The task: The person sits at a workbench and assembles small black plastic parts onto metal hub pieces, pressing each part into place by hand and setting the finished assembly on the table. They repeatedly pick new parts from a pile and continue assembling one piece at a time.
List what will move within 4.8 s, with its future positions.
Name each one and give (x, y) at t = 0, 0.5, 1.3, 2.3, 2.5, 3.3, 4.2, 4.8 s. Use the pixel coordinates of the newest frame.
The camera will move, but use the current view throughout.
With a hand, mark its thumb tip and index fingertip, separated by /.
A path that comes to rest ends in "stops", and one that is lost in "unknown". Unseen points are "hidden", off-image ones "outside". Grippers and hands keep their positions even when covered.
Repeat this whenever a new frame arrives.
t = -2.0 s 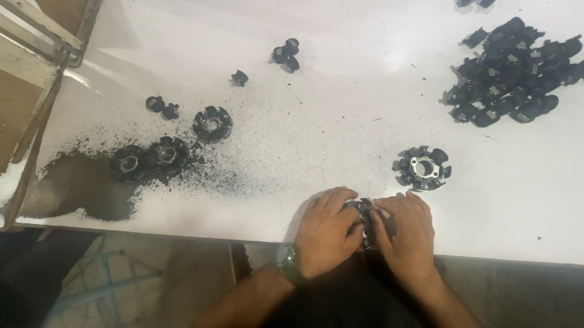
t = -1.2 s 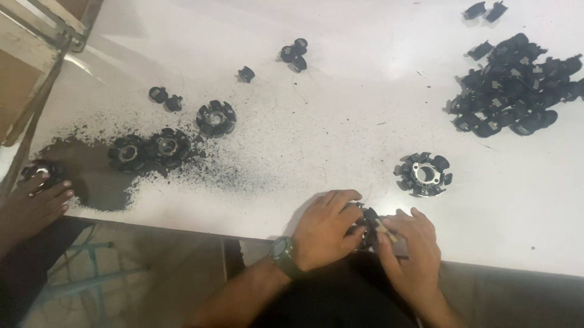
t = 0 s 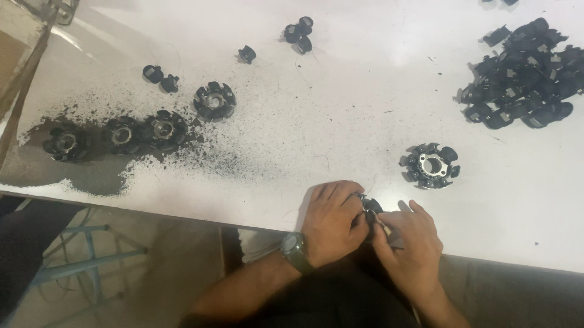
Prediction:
black stator with metal hub: (364, 218) (363, 218) (360, 220) (365, 220) (364, 221) (365, 222) (362, 221) (392, 202)
small blade with yellow taped grip: (384, 227) (382, 230) (390, 219) (389, 218) (388, 218) (380, 226) (377, 231) (414, 204)
left hand: (360, 215)/(356, 212) (357, 216)/(356, 210) (354, 217)/(347, 206) (353, 208)/(348, 200) (355, 211)/(356, 198) (355, 211)/(356, 201) (350, 218)/(349, 213) (283, 188)/(281, 184)
right hand: (379, 224)/(383, 216) (377, 228)/(382, 219) (385, 217)/(392, 214) (382, 216)/(389, 210) (380, 215)/(388, 209) (372, 227)/(378, 218) (371, 227)/(374, 217) (403, 203)/(411, 196)

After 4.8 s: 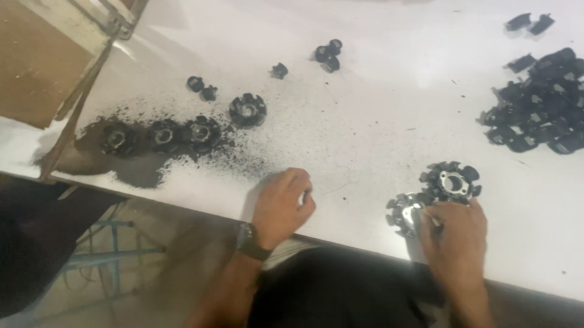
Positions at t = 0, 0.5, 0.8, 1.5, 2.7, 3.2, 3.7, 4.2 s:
black stator with metal hub: (411, 214) (440, 207) stops
black stator with metal hub: (247, 110) (247, 110) (303, 148) (375, 215) (377, 213) (380, 214) (377, 216) (374, 215)
small blade with yellow taped grip: (433, 219) (457, 208) (458, 208) (463, 221) (394, 230) stops
left hand: (305, 194)/(303, 190) (272, 144)/(232, 98) (316, 175)/(302, 117) (377, 244)/(387, 208) (370, 216)/(371, 207) stops
right hand: (422, 217)/(430, 210) (450, 209)/(459, 203) (450, 210)/(458, 205) (460, 220)/(472, 218) (389, 230)/(394, 220) (387, 226)/(390, 217) (389, 229)/(393, 221) (388, 231)/(393, 220)

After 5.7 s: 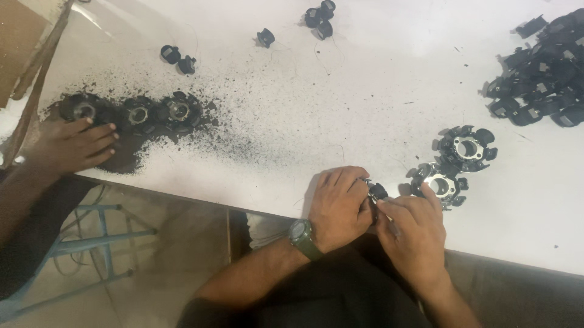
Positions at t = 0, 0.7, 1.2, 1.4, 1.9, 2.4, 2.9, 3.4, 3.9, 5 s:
black stator with metal hub: (437, 186) (437, 186) (437, 186) (437, 186) (437, 186) (437, 186) (437, 186) (437, 186) (437, 186) (450, 197)
black stator with metal hub: (372, 200) (372, 206) (373, 208) (372, 209) (370, 207) (370, 208) (369, 208) (376, 210) (439, 192) (459, 193)
black stator with metal hub: (465, 149) (465, 149) (465, 149) (465, 149) (465, 149) (465, 149) (465, 149) (465, 149) (465, 149) (435, 198)
small blade with yellow taped grip: (390, 220) (395, 205) (396, 204) (391, 218) (387, 213) (386, 214) (400, 187) (370, 155) stops
left hand: (364, 199)/(364, 193) (368, 195)/(370, 184) (366, 203)/(371, 195) (363, 196)/(365, 186) (357, 198)/(360, 188) (357, 203)/(358, 195) (317, 174)/(315, 171) (310, 173)/(303, 161) (310, 180)/(303, 168) (300, 173)/(292, 159)
right hand: (381, 210)/(384, 204) (390, 202)/(397, 195) (389, 205)/(396, 194) (381, 213)/(388, 205) (380, 212)/(386, 201) (378, 210)/(381, 201) (400, 192)/(409, 187) (360, 240)/(373, 221) (407, 212)/(434, 196) (411, 216)/(424, 190)

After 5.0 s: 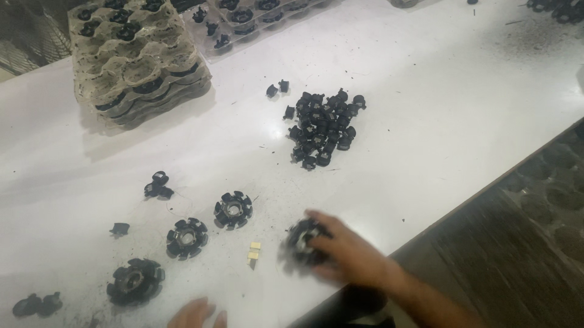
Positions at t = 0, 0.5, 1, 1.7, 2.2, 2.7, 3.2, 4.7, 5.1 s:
black stator with metal hub: (308, 247) (471, 84) hidden hidden hidden hidden hidden hidden hidden
black stator with metal hub: (310, 241) (475, 76) hidden hidden hidden hidden hidden hidden hidden
black stator with metal hub: (306, 253) (466, 92) hidden hidden hidden hidden hidden hidden hidden
black stator with metal hub: (234, 210) (234, 210) (234, 210) (234, 210) (245, 241) (267, 289) (270, 292) (270, 290) (276, 285)
small blade with yellow taped grip: (255, 253) (255, 253) (255, 253) (280, 254) (299, 255) (309, 247) (304, 246) (289, 286) (293, 285)
left hand: (224, 304)/(209, 299) (225, 302)/(210, 296) (238, 307)/(219, 293) (235, 284)/(216, 248) (265, 267)/(227, 220) (277, 314)/(255, 257) (281, 306)/(272, 292) (264, 292)/(258, 289) (267, 289)/(263, 283)
right hand: (311, 274)/(304, 248) (397, 178)/(414, 158) (392, 185)/(403, 171) (268, 266)/(251, 256) (310, 262)/(303, 251) (314, 256)/(310, 242) (312, 256)/(313, 245) (284, 289)/(275, 280) (288, 289)/(282, 280)

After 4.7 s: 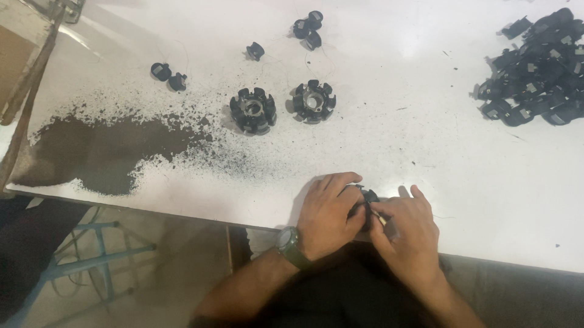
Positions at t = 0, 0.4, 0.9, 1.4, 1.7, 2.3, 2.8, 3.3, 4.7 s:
small blade with yellow taped grip: (380, 218) (384, 219) (383, 218) (392, 212) (385, 202) (382, 203) (381, 203) (382, 217) (377, 225)
left hand: (360, 207)/(357, 201) (359, 205)/(359, 198) (358, 207)/(357, 198) (341, 191)/(336, 184) (351, 203)/(346, 189) (354, 203)/(351, 189) (349, 204)/(352, 196) (353, 205)/(354, 195) (347, 212)/(350, 202)
right hand: (376, 217)/(377, 205) (378, 219)/(381, 209) (375, 221)/(374, 208) (387, 212)/(392, 204) (382, 206)/(390, 192) (378, 208)/(381, 194) (377, 210)/(380, 192) (376, 219)/(380, 206) (369, 222)/(370, 211)

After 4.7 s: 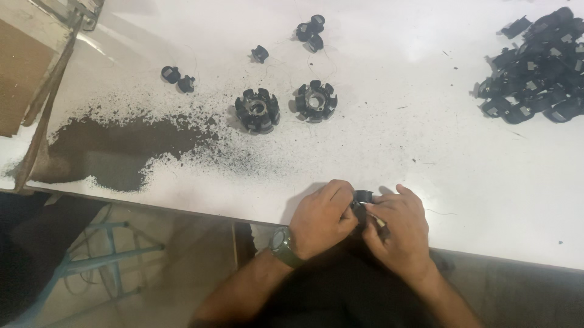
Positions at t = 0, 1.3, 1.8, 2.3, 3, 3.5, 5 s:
black stator with metal hub: (360, 211) (484, 152) stops
black stator with metal hub: (316, 101) (316, 101) (353, 162) (370, 208) (370, 208) (372, 211) (375, 209)
small blade with yellow taped grip: (378, 220) (428, 188) (429, 188) (405, 203) (398, 208) (396, 223) (393, 225)
left hand: (347, 207)/(350, 196) (332, 133)/(309, 82) (354, 181)/(353, 108) (370, 236)/(369, 175) (366, 209)/(361, 195) (371, 211)/(368, 202) (367, 209)/(367, 201)
right hand: (369, 217)/(370, 205) (426, 196)/(435, 182) (428, 192)/(437, 179) (403, 207)/(411, 195) (391, 209)/(398, 200) (388, 220)/(394, 209) (383, 218)/(386, 210)

